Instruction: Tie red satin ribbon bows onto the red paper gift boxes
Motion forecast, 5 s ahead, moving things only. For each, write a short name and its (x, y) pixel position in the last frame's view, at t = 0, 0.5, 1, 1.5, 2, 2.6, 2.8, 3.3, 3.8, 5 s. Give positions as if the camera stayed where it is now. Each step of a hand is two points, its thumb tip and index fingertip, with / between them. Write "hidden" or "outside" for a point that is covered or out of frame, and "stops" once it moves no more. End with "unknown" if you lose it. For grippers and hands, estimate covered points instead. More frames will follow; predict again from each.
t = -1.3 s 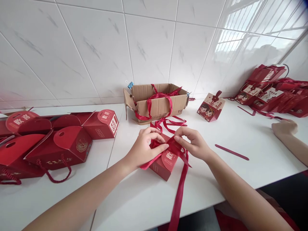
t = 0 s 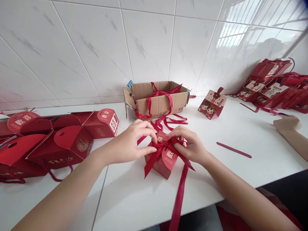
red gift box with white printed label: (164, 159) (163, 160) (161, 159) (163, 160) (166, 159) (168, 159) (168, 158) (167, 157) (166, 156) (168, 150)
red satin ribbon bow: (164, 144) (162, 146) (162, 147) (166, 147) (166, 147) (168, 146) (168, 145) (167, 144) (168, 143) (164, 134)
left hand: (156, 148)/(156, 145) (163, 155)/(154, 146) (161, 143)/(155, 143) (162, 140)/(151, 145) (164, 144)/(151, 148) (167, 144)/(154, 148) (166, 144)/(154, 147) (164, 141)/(151, 147) (162, 141)/(148, 145) (163, 140)/(152, 151)
right hand: (177, 141)/(167, 138) (176, 144)/(161, 144) (179, 151)/(163, 154) (181, 151)/(166, 155) (183, 146)/(168, 147) (182, 144)/(171, 145) (184, 145)/(171, 146) (184, 146)/(174, 141) (184, 145)/(179, 141) (169, 136)/(168, 132)

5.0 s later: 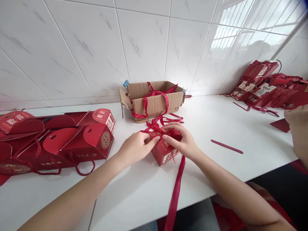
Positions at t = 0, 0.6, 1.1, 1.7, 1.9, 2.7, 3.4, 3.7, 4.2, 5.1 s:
red gift box with white printed label: (164, 149) (165, 149) (159, 150) (160, 154) (160, 153) (159, 150) (159, 149) (160, 148) (169, 132) (240, 100)
red satin ribbon bow: (160, 133) (161, 136) (163, 135) (166, 139) (166, 139) (162, 136) (160, 138) (163, 137) (170, 120) (242, 94)
left hand: (159, 138)/(149, 150) (155, 140)/(148, 151) (150, 133)/(140, 137) (161, 140)/(161, 139) (161, 140)/(161, 139) (155, 138)/(151, 126) (157, 141)/(152, 134) (156, 138)/(151, 129) (146, 131)/(143, 127) (146, 132)/(145, 131)
right hand: (165, 135)/(164, 131) (166, 136)/(165, 136) (169, 132)/(163, 129) (173, 156)/(181, 162) (172, 152)/(188, 154) (170, 138)/(170, 138) (172, 139)/(176, 141) (173, 144)/(168, 127) (175, 139)/(174, 115) (193, 119)/(198, 113)

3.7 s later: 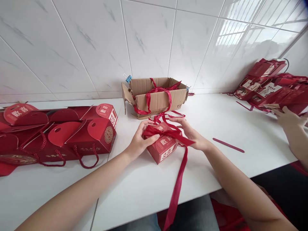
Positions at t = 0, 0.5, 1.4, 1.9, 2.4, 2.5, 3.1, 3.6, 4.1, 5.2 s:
red gift box with white printed label: (162, 144) (171, 128) (243, 98) stops
red satin ribbon bow: (166, 133) (173, 116) (245, 92) stops
long red satin ribbon: (179, 181) (179, 181) (179, 181) (183, 175) (165, 138) (164, 138) (177, 122) (168, 123) (173, 128) (177, 128)
red gift box with gold emblem and rope handle: (94, 137) (94, 137) (94, 137) (94, 137) (94, 137) (94, 137) (94, 137) (94, 137) (98, 139) (165, 147)
left hand: (158, 134)/(154, 125) (149, 126)/(146, 122) (149, 128)/(147, 127) (186, 199)/(188, 178) (149, 129)/(146, 121) (156, 137)/(153, 128) (155, 137)/(151, 128) (145, 145)/(136, 118) (107, 140)/(99, 126) (169, 164)/(166, 145)
right hand: (176, 140)/(171, 123) (178, 135)/(177, 112) (195, 116)/(200, 110) (189, 119)/(187, 118) (184, 122)/(181, 119) (173, 135)/(168, 126) (187, 122)/(185, 118) (183, 131)/(178, 121) (193, 132)/(191, 127) (180, 120)/(179, 119)

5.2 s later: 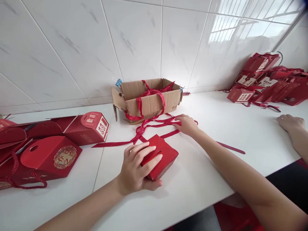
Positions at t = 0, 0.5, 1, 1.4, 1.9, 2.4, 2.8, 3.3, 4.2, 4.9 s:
long red satin ribbon: (173, 133) (176, 131) (172, 145) (171, 143) (172, 147) (170, 145) (167, 149) (165, 149) (175, 160) (173, 161)
red gift box with gold emblem and rope handle: (159, 158) (147, 150) (147, 149) (148, 148) (148, 149) (147, 149) (147, 150) (147, 150) (147, 154) (145, 158)
left hand: (163, 179)/(159, 158) (155, 174)/(134, 138) (159, 176)/(138, 140) (160, 176)/(139, 141) (160, 176)/(140, 140) (159, 176)/(139, 141) (159, 177)/(139, 141) (160, 177)/(139, 141) (143, 162)/(138, 142) (129, 146)/(134, 149)
right hand: (176, 124)/(175, 123) (171, 121)/(174, 125) (174, 143)/(178, 149) (171, 142)/(178, 148) (168, 147)/(172, 152) (171, 145)/(177, 152) (167, 151)/(172, 157) (167, 147)/(164, 158) (158, 151)/(160, 152) (153, 156)/(150, 158)

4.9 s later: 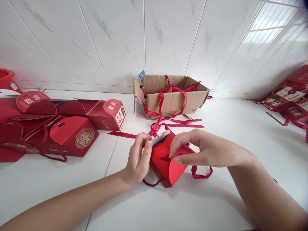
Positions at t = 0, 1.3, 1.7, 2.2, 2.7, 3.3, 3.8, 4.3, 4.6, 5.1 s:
long red satin ribbon: (194, 171) (187, 168) (187, 166) (172, 124) (163, 110) (159, 101) (143, 105) (163, 97) (178, 100) (181, 99)
red gift box with gold emblem and rope handle: (168, 160) (167, 162) (167, 162) (183, 165) (176, 161) (174, 159) (166, 158) hidden hidden (202, 185)
left hand: (149, 142)/(152, 146) (146, 141)/(153, 144) (150, 132)/(154, 144) (171, 95)/(165, 112) unknown
right hand: (177, 161)/(171, 161) (168, 143)/(160, 143) (169, 144)/(158, 140) (205, 120)/(197, 124) (177, 142)/(181, 143) (175, 140)/(179, 143) (192, 111)/(194, 118) (307, 27)/(278, 73) unknown

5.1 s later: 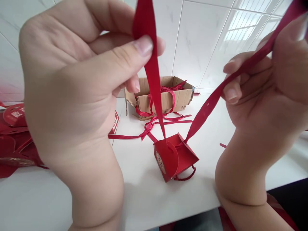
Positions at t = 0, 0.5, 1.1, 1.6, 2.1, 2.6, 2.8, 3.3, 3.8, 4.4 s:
long red satin ribbon: (156, 99) (154, 89) (148, 81) hidden (204, 114) (155, 97) (151, 94) hidden (146, 86) (176, 94)
red gift box with gold emblem and rope handle: (175, 158) (163, 160) (165, 169) hidden hidden hidden hidden hidden hidden hidden
left hand: (150, 45)/(150, 30) (144, 15)/(139, 25) (139, 13)/(124, 11) unknown
right hand: (275, 24)/(265, 60) (302, 6)/(274, 50) (256, 15)/(221, 52) unknown

